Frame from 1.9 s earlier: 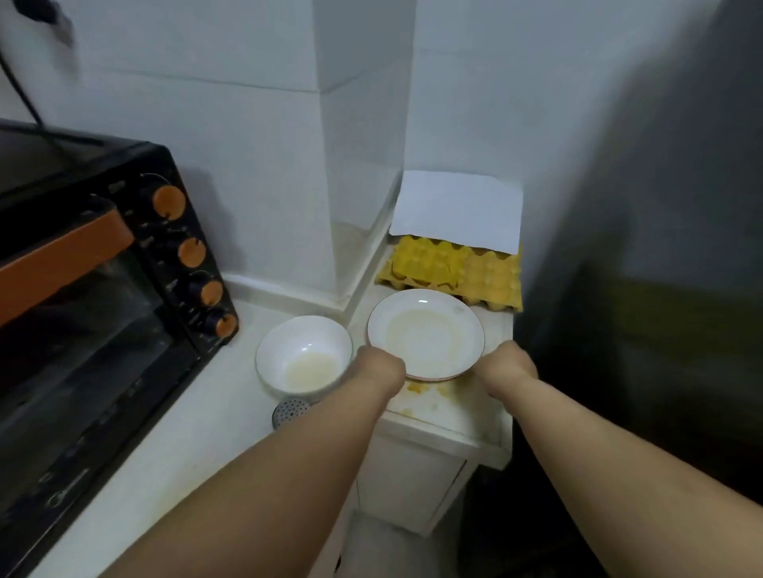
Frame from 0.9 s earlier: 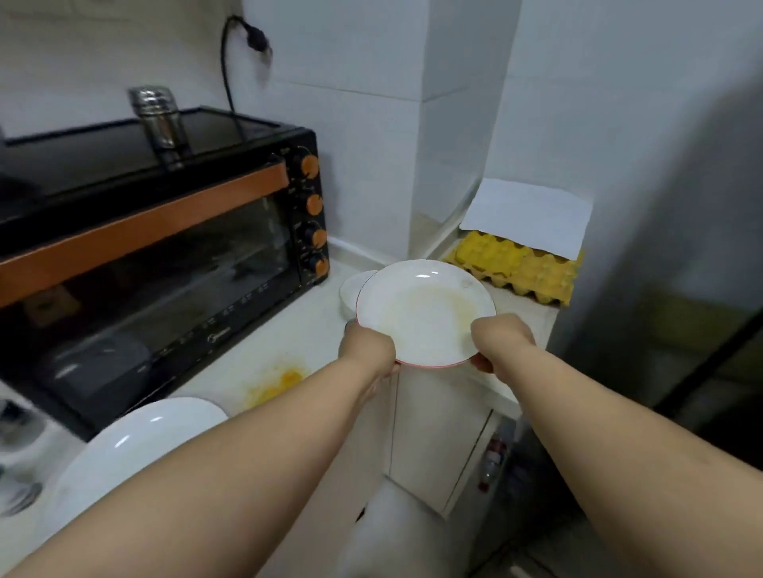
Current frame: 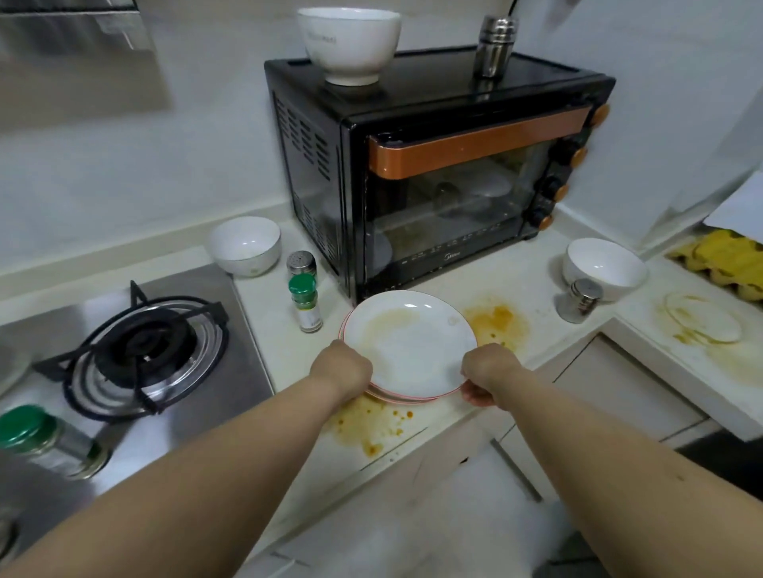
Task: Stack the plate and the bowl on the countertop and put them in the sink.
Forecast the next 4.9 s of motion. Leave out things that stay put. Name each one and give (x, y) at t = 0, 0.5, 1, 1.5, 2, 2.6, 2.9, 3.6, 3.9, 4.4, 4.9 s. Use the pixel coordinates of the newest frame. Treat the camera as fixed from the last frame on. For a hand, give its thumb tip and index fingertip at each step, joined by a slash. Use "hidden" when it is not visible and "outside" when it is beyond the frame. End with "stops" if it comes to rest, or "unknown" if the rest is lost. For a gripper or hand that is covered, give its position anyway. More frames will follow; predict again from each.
white plate with red rim: (409, 343) (405, 346) (406, 343) (310, 394) outside hidden hidden outside outside hidden hidden
white plate with red rim: (408, 399) (408, 399) (414, 401) (334, 472) outside hidden hidden outside outside hidden hidden
left hand: (354, 365)/(348, 363) (357, 359)/(330, 351) (336, 348)/(341, 352) (217, 440)/(228, 432) outside unknown
right hand: (474, 373)/(465, 377) (469, 359)/(469, 363) (464, 339)/(455, 343) (388, 370)/(371, 372) outside outside outside outside outside outside unknown

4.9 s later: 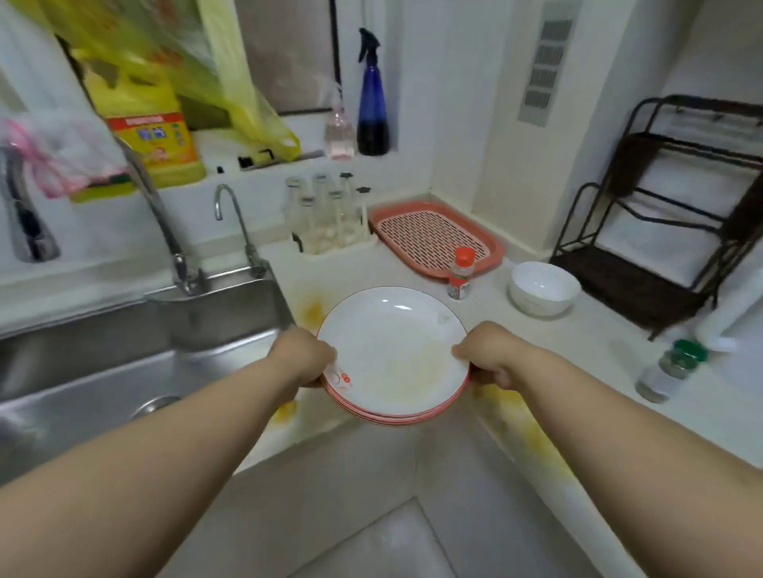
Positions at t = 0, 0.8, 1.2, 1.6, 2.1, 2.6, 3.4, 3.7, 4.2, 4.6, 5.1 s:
white plate with red rim: (395, 352) hidden hidden (227, 371) (224, 364) hidden hidden hidden hidden hidden hidden
white ceramic bowl: (544, 288) (544, 288) (544, 288) (544, 288) (544, 288) (544, 288) (537, 282) (570, 298) (684, 474) (675, 468) (663, 424)

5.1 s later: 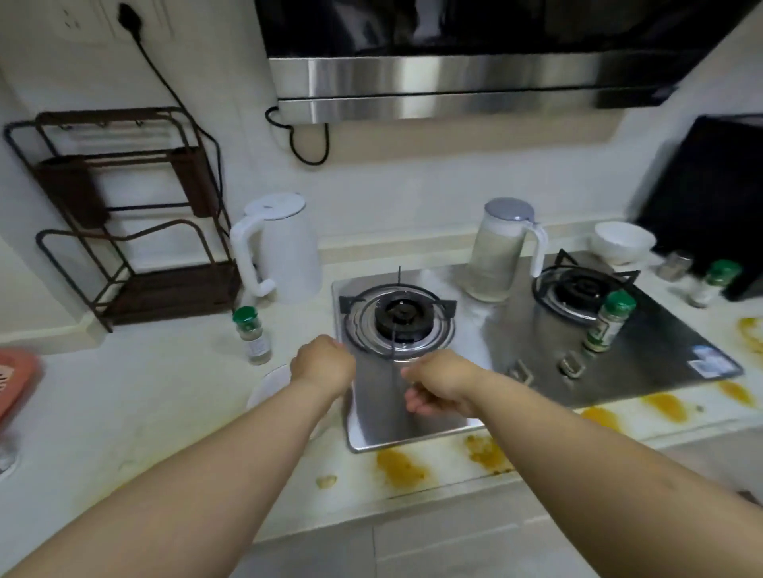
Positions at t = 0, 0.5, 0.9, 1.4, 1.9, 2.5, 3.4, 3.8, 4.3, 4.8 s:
left hand: (336, 356)/(344, 357) (698, 336)/(720, 344) outside outside outside outside outside outside outside outside
right hand: (405, 374)/(406, 382) outside outside outside outside outside outside outside outside outside

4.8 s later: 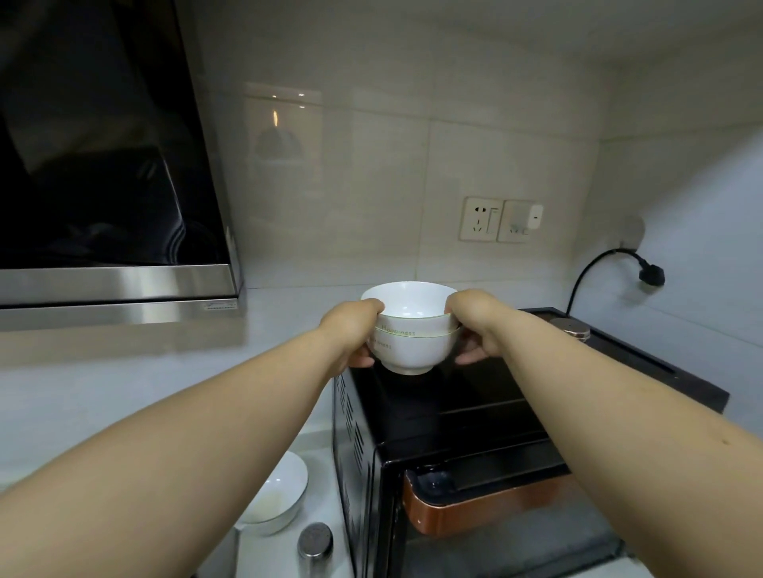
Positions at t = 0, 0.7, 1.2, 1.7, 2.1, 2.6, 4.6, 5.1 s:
white ceramic bowl: (411, 310) (218, 343) outside hidden hidden hidden hidden hidden
white ceramic bowl: (411, 354) (238, 402) outside hidden hidden hidden hidden hidden
white ceramic bowl: (274, 493) (274, 493) (274, 493) hidden hidden hidden (259, 479) (41, 531)
left hand: (378, 305)/(376, 316) (160, 375)/(175, 375) unknown
right hand: (450, 312)/(443, 310) (286, 361)/(274, 350) outside unknown

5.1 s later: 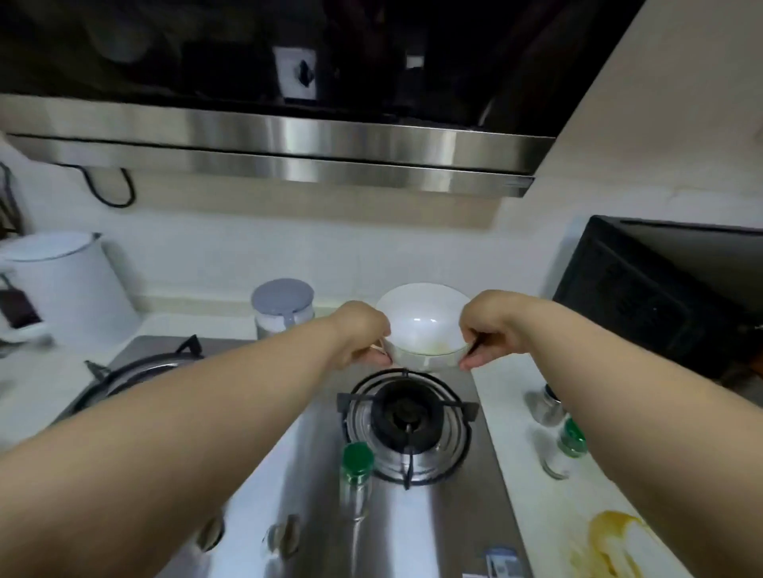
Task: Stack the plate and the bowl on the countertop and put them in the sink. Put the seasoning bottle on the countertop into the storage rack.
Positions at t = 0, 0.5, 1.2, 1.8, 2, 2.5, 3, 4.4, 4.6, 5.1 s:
white ceramic bowl: (426, 325) outside outside outside outside outside hidden hidden hidden hidden
left hand: (382, 332)/(386, 330) outside outside outside outside outside unknown
right hand: (470, 345)/(463, 347) (73, 414)/(73, 406) outside outside outside outside unknown

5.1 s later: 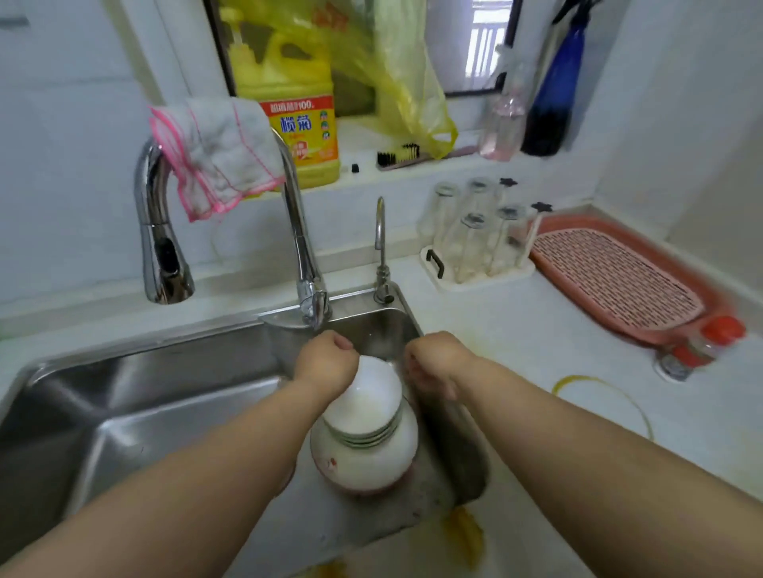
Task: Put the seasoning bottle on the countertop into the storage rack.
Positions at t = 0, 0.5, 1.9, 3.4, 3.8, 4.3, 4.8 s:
red-capped seasoning bottle: (699, 348) (699, 348) (716, 339) outside outside outside outside
left hand: (343, 348)/(353, 348) (574, 403)/(578, 417) (761, 367)/(683, 319) outside outside outside outside
right hand: (407, 364)/(405, 362) (686, 484)/(673, 481) outside outside outside outside outside

